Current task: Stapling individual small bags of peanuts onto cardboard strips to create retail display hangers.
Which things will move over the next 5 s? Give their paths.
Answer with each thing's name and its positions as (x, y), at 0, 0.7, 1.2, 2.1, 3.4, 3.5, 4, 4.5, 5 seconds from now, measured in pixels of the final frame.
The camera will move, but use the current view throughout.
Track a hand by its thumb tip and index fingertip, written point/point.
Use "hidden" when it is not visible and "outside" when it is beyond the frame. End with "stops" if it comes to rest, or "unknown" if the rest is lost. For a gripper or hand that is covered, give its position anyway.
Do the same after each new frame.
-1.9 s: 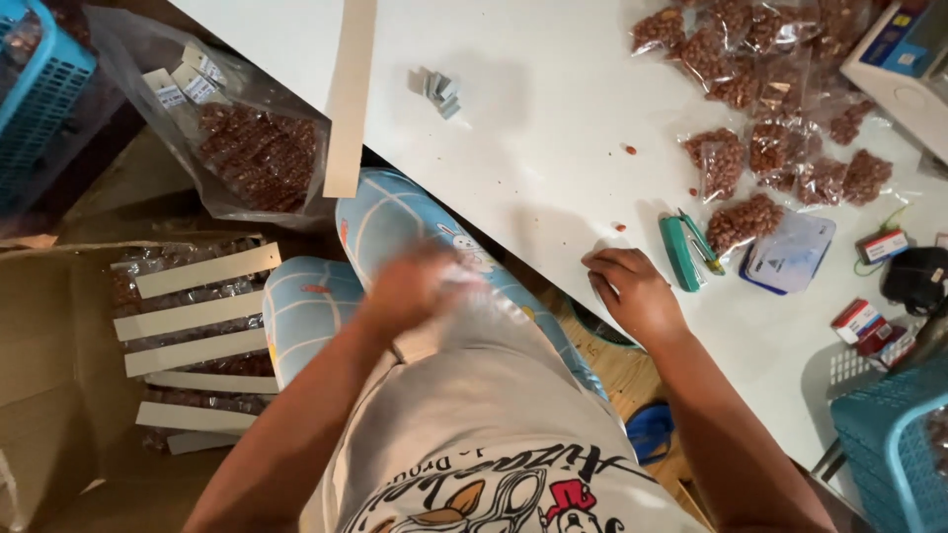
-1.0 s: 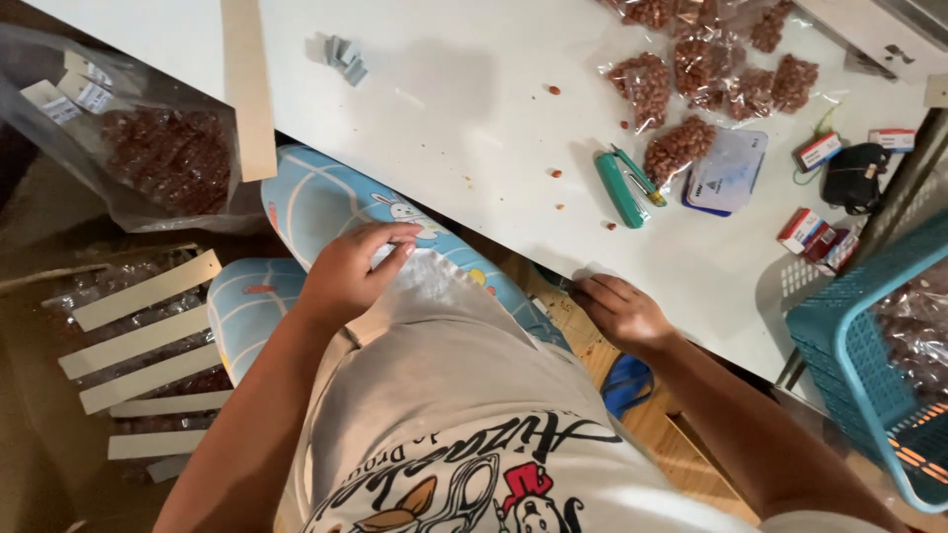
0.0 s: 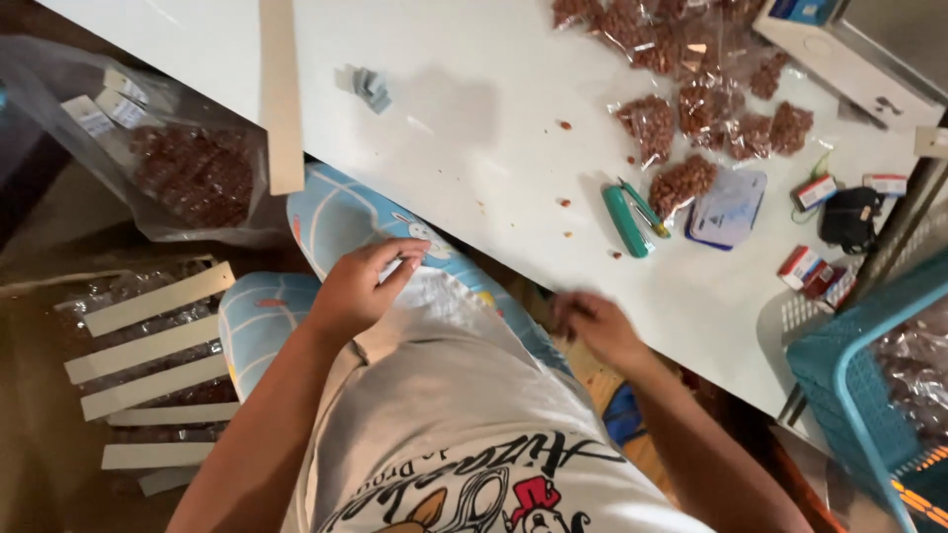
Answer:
labelled cardboard strip: (277, 44) (277, 44) (293, 54) (324, 74) (241, 46) (227, 83) (197, 164) (188, 111) (67, 108)
green stapler: (631, 218) (631, 218) (631, 218) (631, 218) (645, 214) (690, 168) outside (562, 31) (682, 46)
left hand: (411, 265)/(423, 248) (267, 203)/(268, 189) (308, 180)/(287, 183) (314, 186)/(307, 183) (332, 240)/(342, 229) (323, 250)/(336, 239) (295, 263)/(291, 240) (315, 279)/(321, 267) (316, 276)/(323, 257)
right hand: (564, 313)/(556, 313) (569, 232)/(557, 211) (570, 253)/(568, 247) (622, 283)/(622, 269) (640, 240)/(645, 228) (682, 203)/(681, 179) outside (597, 65)/(546, 6) (650, 69)/(681, 27)

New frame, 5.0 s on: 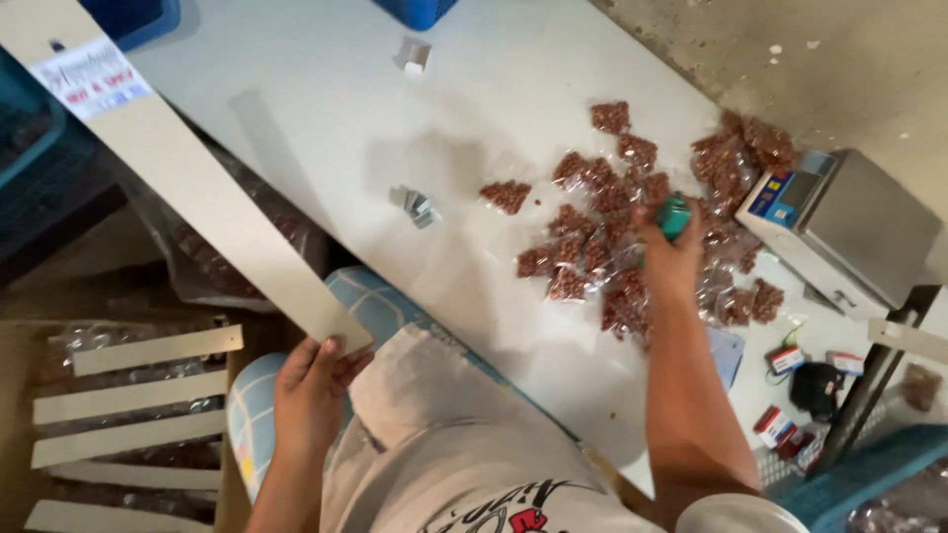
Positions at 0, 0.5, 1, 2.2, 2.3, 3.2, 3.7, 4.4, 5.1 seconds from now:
labelled cardboard strip: (193, 185) (264, 184) (186, 191) (372, 195) (365, 201) (398, 156) (439, 134) (351, 166) (418, 160)
green stapler: (674, 218) (616, 267) (531, 286) (457, 300) (457, 293) (468, 245) (454, 255) (602, 291) (479, 273)
small bag of peanuts: hidden hidden (506, 307) (425, 353) (430, 349) (429, 309) (432, 322) (404, 328) hidden
left hand: (328, 347)/(338, 329) (325, 323)/(324, 309) (258, 301)/(255, 283) (400, 320)/(415, 331) (417, 324)/(424, 321) (401, 301)/(400, 273) (420, 302)/(417, 277) (394, 303)/(393, 283) (399, 289)/(425, 282)
right hand: (644, 222)/(671, 196) (612, 277)/(628, 251) (509, 308)/(519, 272) (432, 324)/(449, 310) (434, 323)/(450, 307) (466, 186)/(460, 210) (469, 215)/(468, 224) (572, 311)/(613, 282) (451, 291)/(465, 281)

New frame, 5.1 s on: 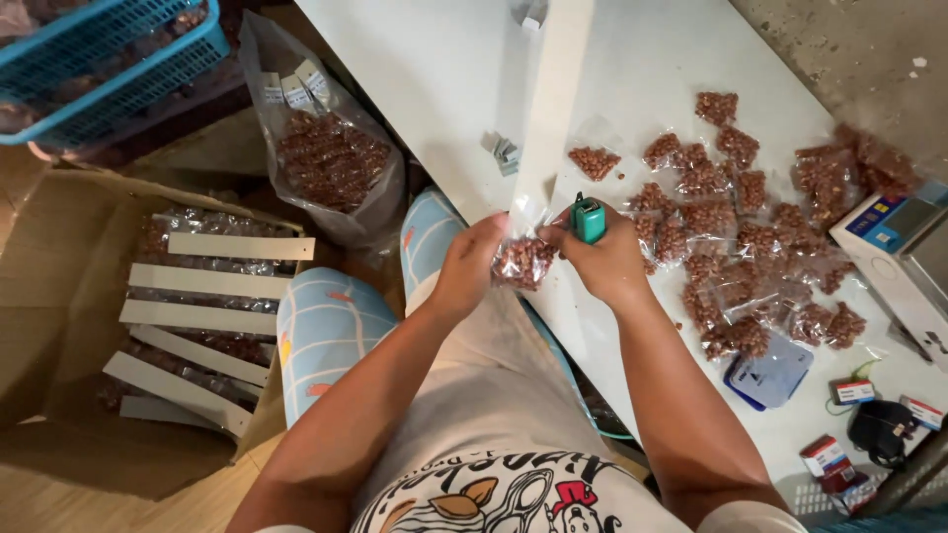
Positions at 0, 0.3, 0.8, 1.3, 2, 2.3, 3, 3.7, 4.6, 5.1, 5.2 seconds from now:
labelled cardboard strip: (555, 96) (564, 96) (592, 78) (462, 95) (502, 100) (523, 93) (544, 69) (481, 164) (483, 156) (522, 124) (523, 125)
green stapler: (588, 219) (596, 206) (573, 184) (591, 131) (588, 216) (572, 197) (558, 174) (671, 171) (618, 204) (548, 203) (556, 203)
small bag of peanuts: hidden hidden hidden hidden hidden hidden hidden (485, 326) (485, 311) (500, 298) (504, 292)
small bag of peanuts: (523, 261) (535, 259) (533, 240) (481, 259) (490, 260) hidden hidden (487, 313) (486, 295) (503, 286) (506, 281)
small bag of peanuts: (592, 163) (592, 163) hidden hidden (539, 273) (509, 252) (516, 239) (488, 295) (489, 273) hidden hidden
small bag of peanuts: hidden hidden hidden hidden hidden hidden hidden hidden (580, 232) (509, 259) (511, 258)
left hand: (503, 219)/(524, 221) (519, 235)/(527, 212) (513, 233)/(520, 184) (459, 236)/(462, 222) (489, 226)/(482, 214) (480, 211)/(496, 209) (496, 220)/(501, 183) (477, 250)/(473, 255) (485, 235)/(478, 229) (495, 233)/(504, 230) (495, 233)/(499, 223)
right hand: (547, 235)/(561, 230) (549, 226)/(571, 218) (614, 120)/(580, 146) (563, 130)/(568, 142) (555, 235)/(555, 214) (520, 218)/(546, 205) (604, 104)/(563, 145) (652, 188)/(673, 181) (598, 234)/(600, 217) (510, 224)/(529, 199) (518, 231)/(539, 215)

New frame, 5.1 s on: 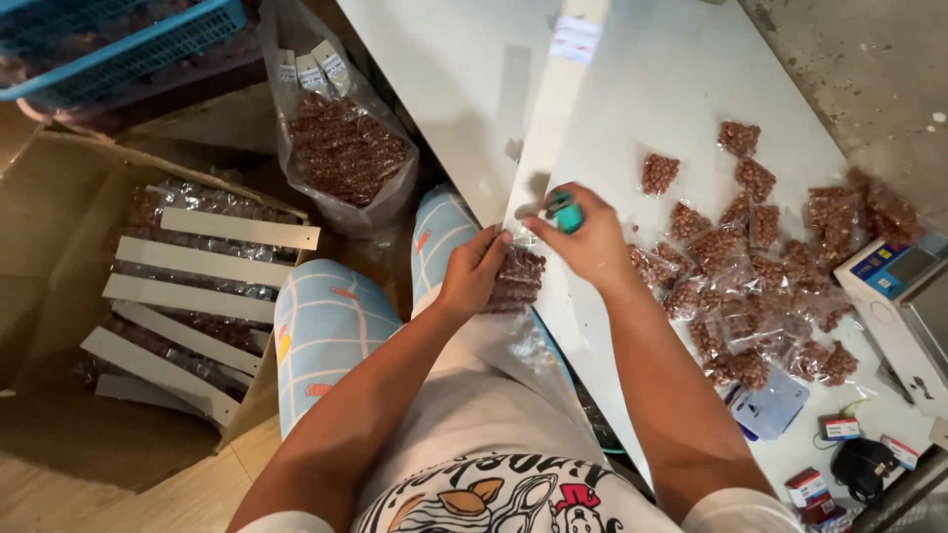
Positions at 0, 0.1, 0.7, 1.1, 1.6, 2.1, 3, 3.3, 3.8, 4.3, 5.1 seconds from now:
labelled cardboard strip: (545, 133) (547, 134) (567, 134) (541, 154) (500, 179) (506, 186) (541, 178) (565, 173) (535, 201) (517, 202) (541, 207)
green stapler: (564, 213) (572, 214) (558, 206) (594, 193) (645, 226) (639, 233) (581, 223) (565, 212) (682, 245) (666, 264) (582, 238)
small bag of peanuts: (507, 303) (512, 298) (513, 312) (514, 323) (494, 334) (495, 339) (500, 334) (511, 324) (517, 360) (498, 358) (500, 357)
small bag of peanuts: (511, 292) (514, 287) (517, 300) (520, 310) (494, 320) (497, 324) (506, 316) (519, 309) (519, 344) (501, 344) (505, 343)
small bag of peanuts: hidden hidden hidden hidden (495, 303) (497, 308) (512, 301) (525, 294) (521, 327) (503, 327) (510, 328)
small bag of peanuts: (520, 265) (522, 265) (528, 265) (529, 283) (497, 275) (500, 279) hidden hidden (525, 308) (507, 310) (514, 314)
small bag of peanuts: hidden hidden hidden hidden hidden hidden (522, 270) (534, 269) (531, 283) (513, 280) (518, 299)
small bag of peanuts: hidden hidden hidden hidden hidden hidden hidden hidden hidden (647, 243) (523, 274)
left hand: (508, 238)/(516, 236) (508, 238)/(512, 228) (513, 240)/(518, 211) (516, 250)/(516, 231) (502, 242)/(493, 238) (504, 248)/(498, 243) (507, 244)/(511, 228) (520, 245)/(528, 209) (525, 245)/(525, 242) (530, 241)/(506, 235) (519, 241)/(525, 240)
right hand: (525, 231)/(546, 208) (531, 238)/(553, 224) (598, 146)/(573, 172) (574, 177)/(586, 187) (626, 241)/(643, 236) (632, 251)/(641, 244) (571, 207)/(564, 211) (610, 143)/(580, 177) (657, 254)/(665, 253) (656, 275)/(679, 257) (544, 248)/(555, 243)

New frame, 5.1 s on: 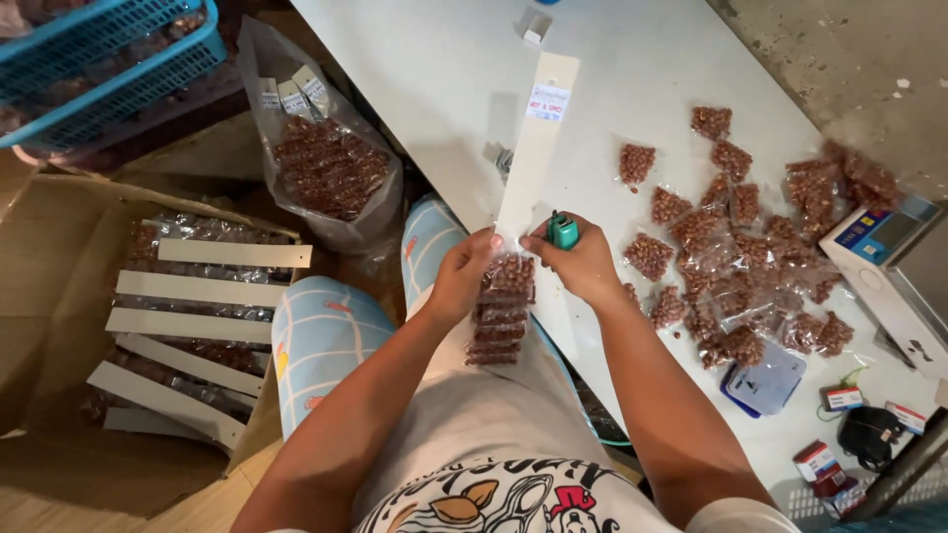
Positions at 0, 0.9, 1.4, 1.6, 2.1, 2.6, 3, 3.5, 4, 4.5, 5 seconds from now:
labelled cardboard strip: (520, 204) (536, 190) (569, 191) (529, 200) (485, 209) (521, 203) (522, 205) (542, 196) (474, 200) (516, 202) (526, 203)
green stapler: (563, 231) (579, 190) (570, 210) (700, 196) (695, 224) (564, 208) (569, 202) (548, 204) (656, 224) (570, 203) (611, 181)
small bag of peanuts: (492, 357) (497, 338) (504, 354) (506, 360) (493, 359) stops
small bag of peanuts: (496, 342) (503, 323) (508, 340) (510, 346) (493, 344) stops
small bag of peanuts: (499, 327) (508, 309) (511, 325) (512, 331) (493, 328) (503, 328) (503, 327) (497, 328) (493, 329) (497, 336) (502, 332)
small bag of peanuts: (502, 312) (514, 295) (515, 311) (515, 317) (494, 310) (506, 313) (505, 312) (496, 310) (489, 309) (500, 319) (504, 316)
small bag of peanuts: (505, 298) (520, 282) (519, 296) (519, 302) (494, 292) (509, 298) (508, 297) (498, 294) (489, 292) (502, 303) (508, 299)
small bag of peanuts: (508, 272) (526, 260) (536, 268) (527, 272) (496, 261) hidden hidden hidden (489, 274) (506, 286) (512, 284)
small bag of peanuts: hidden hidden hidden hidden hidden (516, 260) (518, 260) (521, 269) (485, 247) hidden hidden
small bag of peanuts: hidden hidden hidden hidden (660, 198) (657, 202) (657, 202) (657, 202) (660, 198) (514, 247) (525, 245)
left hand: (500, 239)/(507, 238) (515, 233)/(515, 203) (528, 248)/(533, 218) (516, 234)/(519, 230) (499, 234)/(485, 222) (506, 225)/(508, 220) (504, 229)/(506, 212) (520, 240)/(522, 208) (476, 210)/(474, 204) (494, 207)/(506, 204) (514, 213)/(517, 188)
right hand: (526, 245)/(538, 239) (633, 138)/(589, 156) (619, 152)/(597, 176) (667, 188)/(678, 194) (664, 231)/(679, 225) (516, 230)/(540, 214) (540, 204)/(550, 210) (605, 144)/(569, 170) (645, 241)/(672, 214) (534, 220)/(542, 208) (633, 129)/(603, 157)

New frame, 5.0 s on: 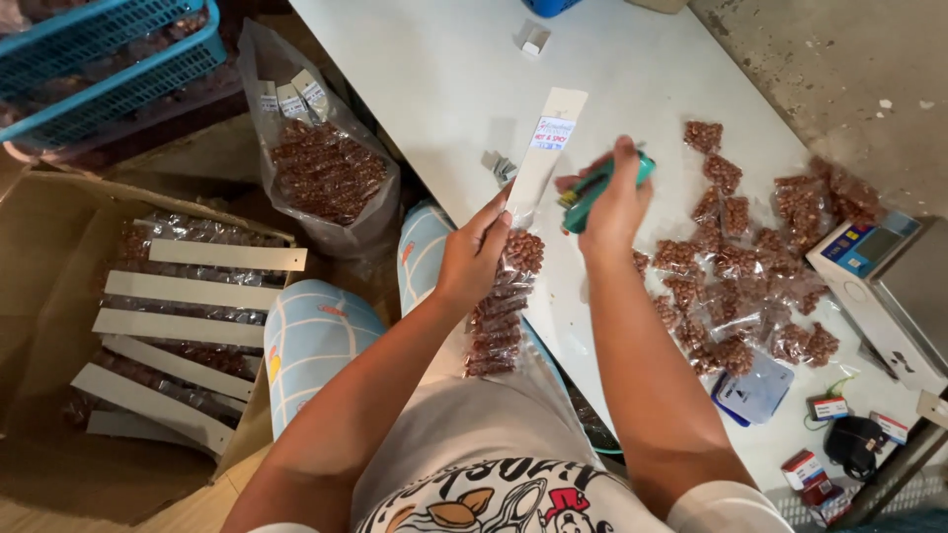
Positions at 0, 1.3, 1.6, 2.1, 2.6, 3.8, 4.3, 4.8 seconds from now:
labelled cardboard strip: (520, 210) (516, 185) (512, 181) (511, 182) (535, 178) (497, 165) (514, 163) (500, 160)
green stapler: (603, 190) (576, 211) (564, 204) (576, 154) (553, 175) (554, 171) (558, 137) (599, 146)
small bag of peanuts: (507, 290) (499, 283) (498, 283) (500, 282) hidden (491, 278) stops
small bag of peanuts: (520, 252) hidden hidden hidden hidden (490, 241) (498, 242) (496, 236)
small bag of peanuts: (638, 262) (511, 222) (509, 227) (511, 227) (524, 235) hidden hidden hidden
small bag of peanuts: (628, 171) (628, 171) (628, 171) (628, 171) (628, 171) (490, 208) (507, 212) (502, 202)
left hand: (509, 220)/(511, 195) (496, 182)/(505, 189) (501, 196)/(502, 181) (497, 196)/(500, 160) (508, 216)/(517, 175) (472, 176)/(485, 179) (503, 179)/(501, 153) (490, 161)/(492, 155)
right hand: (624, 140)/(595, 166) (537, 215)/(548, 214) (531, 203)/(540, 199) (630, 100)/(577, 122) (614, 108)/(562, 141) (512, 175)/(527, 176) (608, 67)/(562, 105) (616, 118)/(615, 127)

